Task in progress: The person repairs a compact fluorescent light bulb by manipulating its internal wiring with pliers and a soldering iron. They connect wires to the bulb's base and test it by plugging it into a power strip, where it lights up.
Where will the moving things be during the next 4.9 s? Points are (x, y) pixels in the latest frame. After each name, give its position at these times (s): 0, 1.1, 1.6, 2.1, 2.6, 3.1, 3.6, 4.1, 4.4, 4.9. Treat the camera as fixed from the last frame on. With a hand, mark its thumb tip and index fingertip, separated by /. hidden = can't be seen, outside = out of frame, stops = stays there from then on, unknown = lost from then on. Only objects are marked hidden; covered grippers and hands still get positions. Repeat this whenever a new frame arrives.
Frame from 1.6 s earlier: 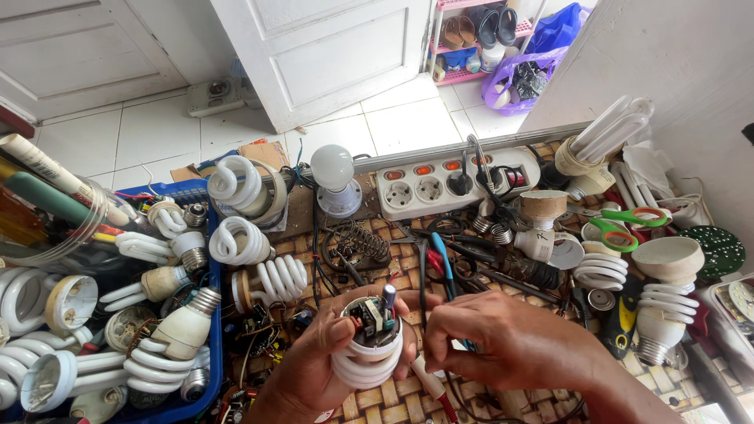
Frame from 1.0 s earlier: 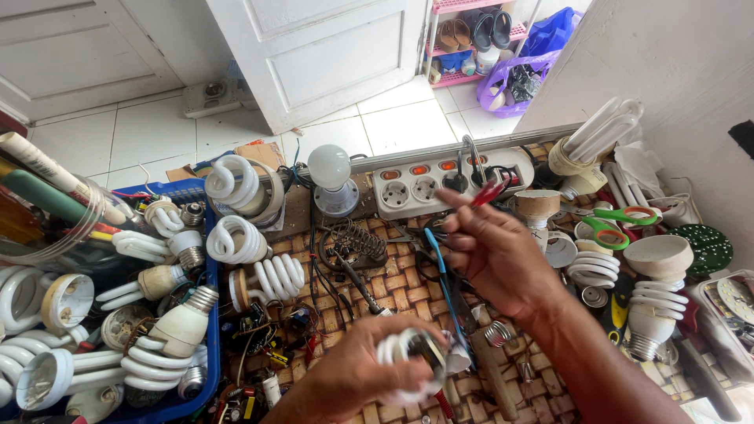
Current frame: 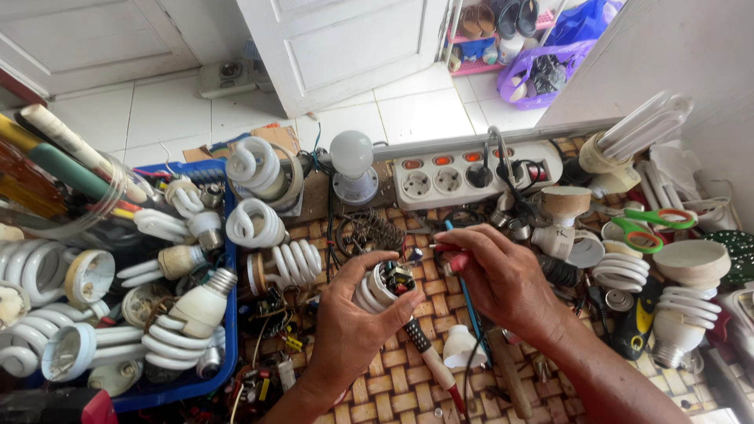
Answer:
opened spiral fluorescent bulb with exposed circuit board: (383, 289) (388, 290) (388, 289) (390, 290) (387, 288) (384, 288) (388, 294) (396, 300) stops
black test cord with red alligator clips: (457, 261) (448, 274) (444, 269) (442, 271) (447, 262) (431, 269) (434, 263) stops
left hand: (419, 295)/(398, 261) (421, 296)/(408, 269) (418, 293)/(409, 271) (419, 292)/(410, 272) (422, 296)/(402, 263) (417, 288)/(385, 258) (420, 290)/(397, 259) (425, 293)/(408, 268) stops
right hand: (456, 255)/(441, 236) (450, 265)/(437, 259) (449, 265)/(437, 255) (444, 267)/(432, 254) (446, 266)/(434, 236) (436, 272)/(416, 251) (443, 265)/(433, 251) (445, 260)/(439, 253) stops

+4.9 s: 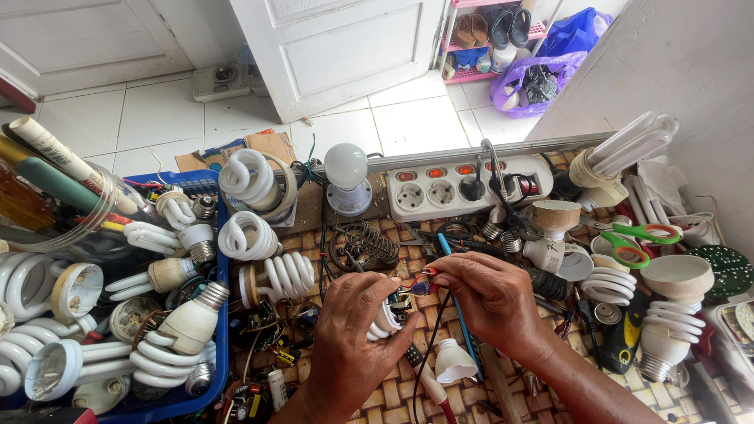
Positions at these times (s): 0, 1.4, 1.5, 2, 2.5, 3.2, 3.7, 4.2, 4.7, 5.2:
opened spiral fluorescent bulb with exposed circuit board: (389, 316) (388, 317) (388, 317) (387, 315) (379, 303) (400, 312) (396, 316) (400, 321) (407, 313) (414, 321)
black test cord with red alligator clips: (431, 279) (430, 280) (430, 280) (430, 281) (424, 267) (443, 277) (438, 272) (441, 274) (440, 269) (452, 274)
left hand: (417, 308)/(400, 285) (418, 310)/(401, 284) (419, 311)/(400, 285) (418, 312)/(398, 282) (411, 313)/(390, 274) (431, 323)/(411, 282) (426, 326)/(403, 281) (432, 338)/(415, 288) (439, 328)/(419, 286) (443, 329)/(428, 293)
right hand: (437, 277)/(432, 269) (440, 276)/(433, 269) (440, 275)/(432, 271) (451, 267)/(443, 243) (480, 247)/(472, 237) (447, 340)/(451, 328) (434, 345)/(427, 343) (440, 325)/(431, 321) (499, 300)/(499, 299) (466, 350)/(447, 328)

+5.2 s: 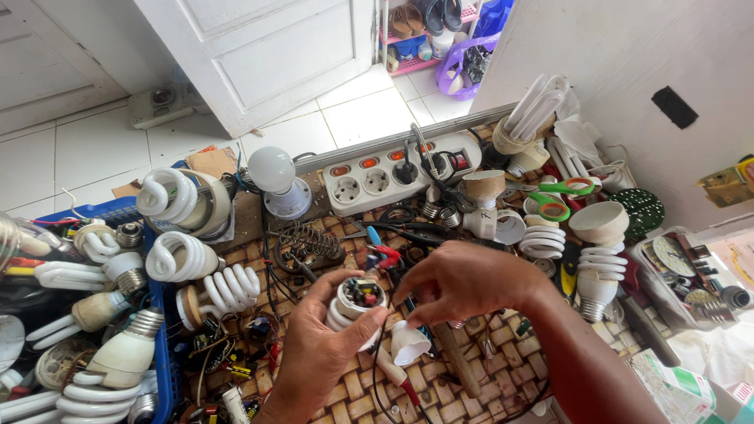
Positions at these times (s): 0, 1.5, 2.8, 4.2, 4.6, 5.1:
opened spiral fluorescent bulb with exposed circuit board: (357, 309) (227, 230) (307, 292) (327, 305) (329, 307) (326, 312)
black test cord with red alligator clips: (388, 257) (182, 105) (322, 227) (367, 253) stops
left hand: (384, 311)/(368, 280) (251, 223)/(234, 194) (342, 308)/(310, 270) (362, 312)/(327, 281) (364, 312)/(329, 281) (366, 320)/(330, 288)
right hand: (408, 327)/(392, 310) (407, 289)/(410, 291) (407, 187)/(398, 175) (366, 175)/(365, 172) (365, 176)/(368, 176) (364, 177)/(365, 178)

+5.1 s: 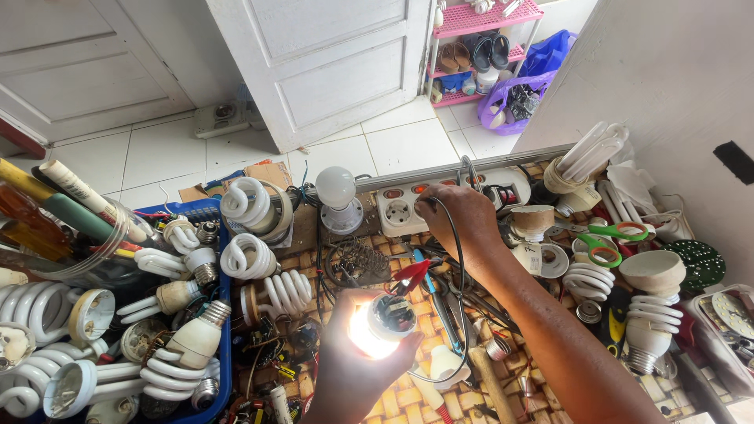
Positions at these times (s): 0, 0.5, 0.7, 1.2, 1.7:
black test cord with red alligator clips: (413, 273) (396, 259) (387, 253) (380, 245) (378, 240)
left hand: (418, 337)/(387, 302) (408, 329)/(382, 299) (401, 324)/(385, 300) (394, 310)/(387, 299) (381, 301)/(395, 295)

